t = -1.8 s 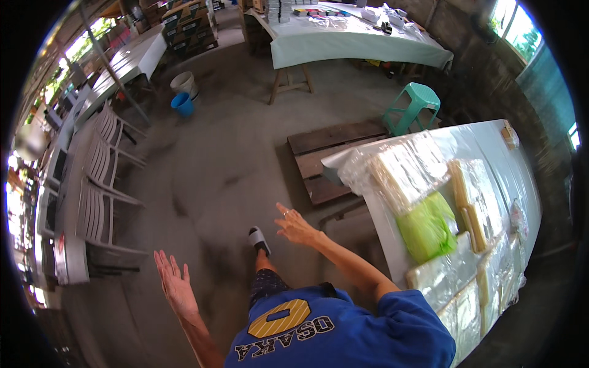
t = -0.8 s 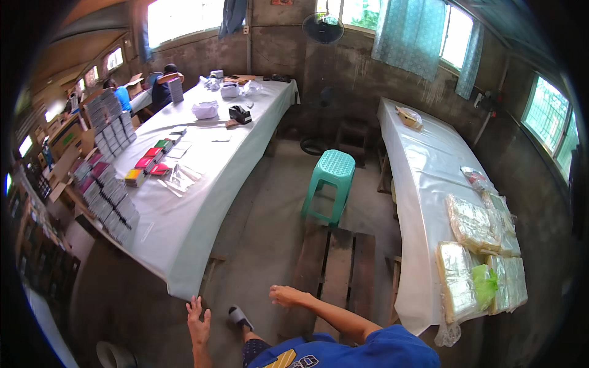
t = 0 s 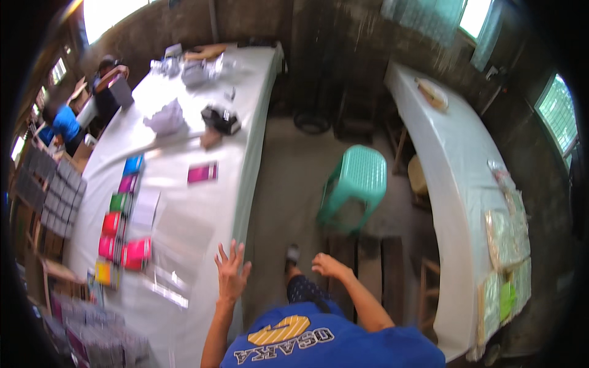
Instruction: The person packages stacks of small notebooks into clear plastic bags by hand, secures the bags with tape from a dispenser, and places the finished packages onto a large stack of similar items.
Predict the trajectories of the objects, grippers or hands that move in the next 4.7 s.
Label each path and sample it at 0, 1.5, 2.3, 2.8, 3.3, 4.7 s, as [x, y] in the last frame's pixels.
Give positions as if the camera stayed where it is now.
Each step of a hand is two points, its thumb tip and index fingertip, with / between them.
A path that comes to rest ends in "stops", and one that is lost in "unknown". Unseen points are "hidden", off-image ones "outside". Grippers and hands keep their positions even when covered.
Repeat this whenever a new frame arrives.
left hand: [248, 265]/[240, 244] [286, 77]/[279, 69] [310, 63]/[306, 56] [306, 92]/[294, 86] [302, 88]/[291, 82] [176, 318]/[161, 320]
right hand: [312, 270]/[313, 264] outside outside outside unknown

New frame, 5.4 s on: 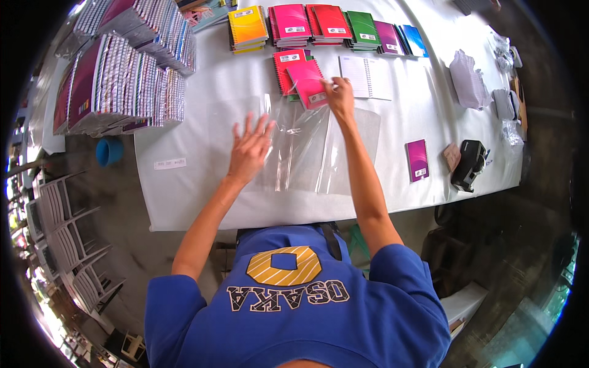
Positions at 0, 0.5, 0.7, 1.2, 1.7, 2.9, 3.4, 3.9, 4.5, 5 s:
pink spiral notebook: [309, 84] [364, 69] [375, 77] stops
purple spiral notebook: [418, 160] [418, 160] [418, 160] [418, 160] [418, 160] [418, 160] [418, 160] [418, 160] [413, 161] [379, 154]
clear plastic wrapping sheet: [269, 143] [260, 146] [261, 145] [260, 147] [235, 154] [289, 152] [316, 151] stops
left hand: [264, 143]/[266, 122] [280, 148]/[271, 122] [310, 157]/[298, 125] [302, 157]/[301, 136] [269, 157]/[265, 138] [325, 177]/[332, 159] [354, 172]/[358, 149] [308, 170]/[311, 149] [348, 183]/[361, 163] [346, 185]/[357, 162]
right hand: [319, 83]/[329, 82] [371, 67]/[377, 72] [374, 86]/[381, 87] [359, 144]/[368, 128] [343, 167]/[349, 139] [349, 159]/[344, 145] [375, 159]/[380, 148] [363, 157]/[364, 140] [403, 155]/[423, 150] [384, 131]/[396, 127]

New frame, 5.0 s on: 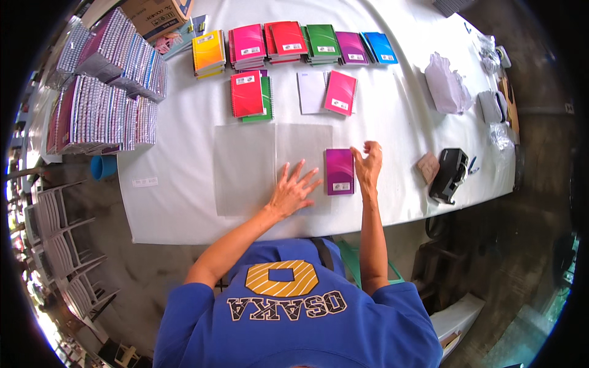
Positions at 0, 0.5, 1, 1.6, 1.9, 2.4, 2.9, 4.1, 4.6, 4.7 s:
stack of small spiral notebooks: [249, 96] [249, 96] [241, 95] [246, 99] [251, 96] [269, 88] [280, 97] [245, 99] [231, 105] [226, 105]
pink spiral notebook: [341, 93] [346, 94] [353, 92] [353, 92] [353, 92] [361, 100] [365, 98] [246, 90] [229, 78] [216, 76]
red spiral notebook: [288, 38] [288, 38] [288, 38] [288, 38] [288, 38] [288, 38] [288, 38] [289, 26] [232, 111] [228, 110]
left hand: [312, 204]/[322, 180] [246, 121]/[224, 100] [240, 101]/[216, 81] [243, 110]/[220, 89] [254, 113]/[251, 82] [267, 86]/[272, 84] [272, 95]/[280, 92] [237, 102]/[245, 95] [217, 106]/[236, 98] [216, 107]/[230, 98]
right hand: [352, 147]/[365, 142] [344, 94]/[361, 92] [323, 98]/[324, 91] [252, 97]/[262, 89] [259, 108]/[264, 93] [374, 104]/[379, 97] [366, 99]/[376, 96] [297, 33]/[303, 29] [241, 52]/[252, 40] [253, 46]/[274, 30]

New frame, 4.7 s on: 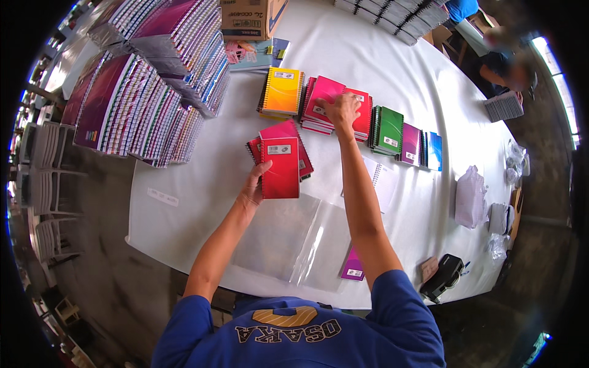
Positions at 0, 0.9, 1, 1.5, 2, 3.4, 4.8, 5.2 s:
stack of small spiral notebooks: [281, 164] [257, 151] [263, 151] [274, 151] [258, 148] [363, 176] [313, 217] [310, 218]
pink spiral notebook: [283, 132] [253, 119] [254, 118] hidden hidden hidden hidden hidden
pink spiral notebook: [324, 99] [259, 154] [266, 153] [283, 183] [272, 177] hidden hidden hidden
yellow spiral notebook: [283, 90] [293, 88] [284, 102] [271, 149] [256, 146] hidden hidden hidden
yellow spiral notebook: hidden [277, 94] [277, 94] [277, 94] [288, 87] [381, 183] hidden hidden
green spiral notebook: [389, 130] [389, 130] [389, 130] [389, 130] [389, 130] [357, 176] hidden hidden
left hand: [270, 161]/[282, 152] [233, 148]/[250, 139] [236, 149]/[257, 137] [246, 151]/[268, 142] [239, 149]/[250, 141] [338, 167]/[354, 171] [300, 231]/[299, 190] [293, 228]/[293, 195]
right hand: [322, 103]/[347, 94] [305, 96]/[309, 100] [298, 119]/[301, 122] [306, 94]/[312, 94] [292, 83]/[307, 77] [437, 154]/[445, 157] [308, 232]/[330, 204] [308, 232]/[326, 207]

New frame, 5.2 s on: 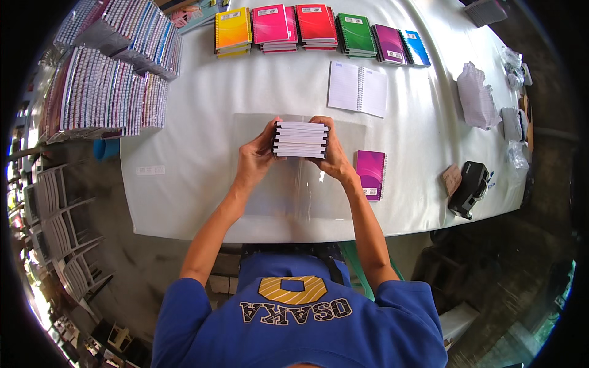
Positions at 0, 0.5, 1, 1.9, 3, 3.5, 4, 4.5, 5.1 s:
stack of small spiral notebooks: [300, 140] [303, 144] [303, 143] [307, 138] [295, 159] [297, 161] [298, 163] [296, 162] [303, 165]
clear plastic wrapping sheet: [297, 171] [297, 171] [297, 171] [297, 171] [297, 171] [314, 167] [294, 164] [293, 166] [299, 168]
left hand: [285, 155]/[274, 120] [278, 153]/[274, 119] [300, 140]/[306, 89] [287, 160]/[287, 114] [284, 152]/[273, 135] [285, 152]/[276, 132] [290, 154]/[278, 135] [281, 154]/[276, 140] [248, 154]/[246, 140]
right hand: [302, 157]/[313, 123] [304, 158]/[314, 127] [300, 161]/[313, 126] [302, 157]/[319, 122] [360, 180]/[372, 175] [350, 184]/[365, 177] [282, 193]/[286, 173] [302, 178]/[283, 169] [271, 182]/[283, 173]

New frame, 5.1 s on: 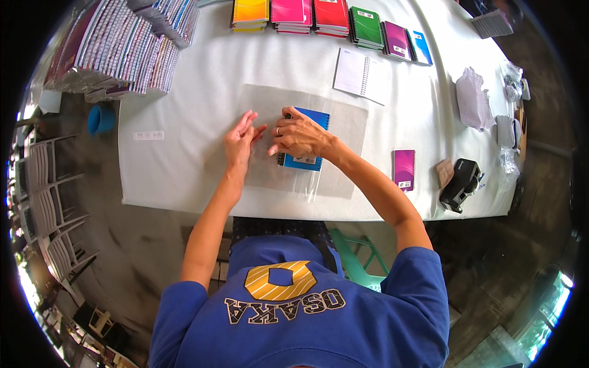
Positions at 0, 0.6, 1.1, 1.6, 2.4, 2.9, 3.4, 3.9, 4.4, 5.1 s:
clear plastic wrapping sheet: [298, 144] [301, 144] [304, 147] [304, 143] [290, 130] [283, 140] [306, 148] [307, 147] [310, 150] [306, 152]
left hand: [251, 125]/[249, 111] [255, 127]/[250, 110] [302, 145]/[267, 115] [301, 147]/[289, 123] [272, 144]/[269, 123] [268, 173]/[278, 142] [298, 150]/[329, 125] [298, 137]/[316, 133] [300, 140]/[322, 137] [308, 140]/[332, 130]
right hand: [272, 152]/[284, 145] [278, 151]/[287, 145] [282, 125]/[272, 118] [369, 176]/[368, 160] [313, 143]/[307, 131] [301, 138]/[303, 137] [300, 146]/[302, 143] [303, 146]/[305, 143] [334, 163]/[322, 148] [330, 170]/[308, 152]

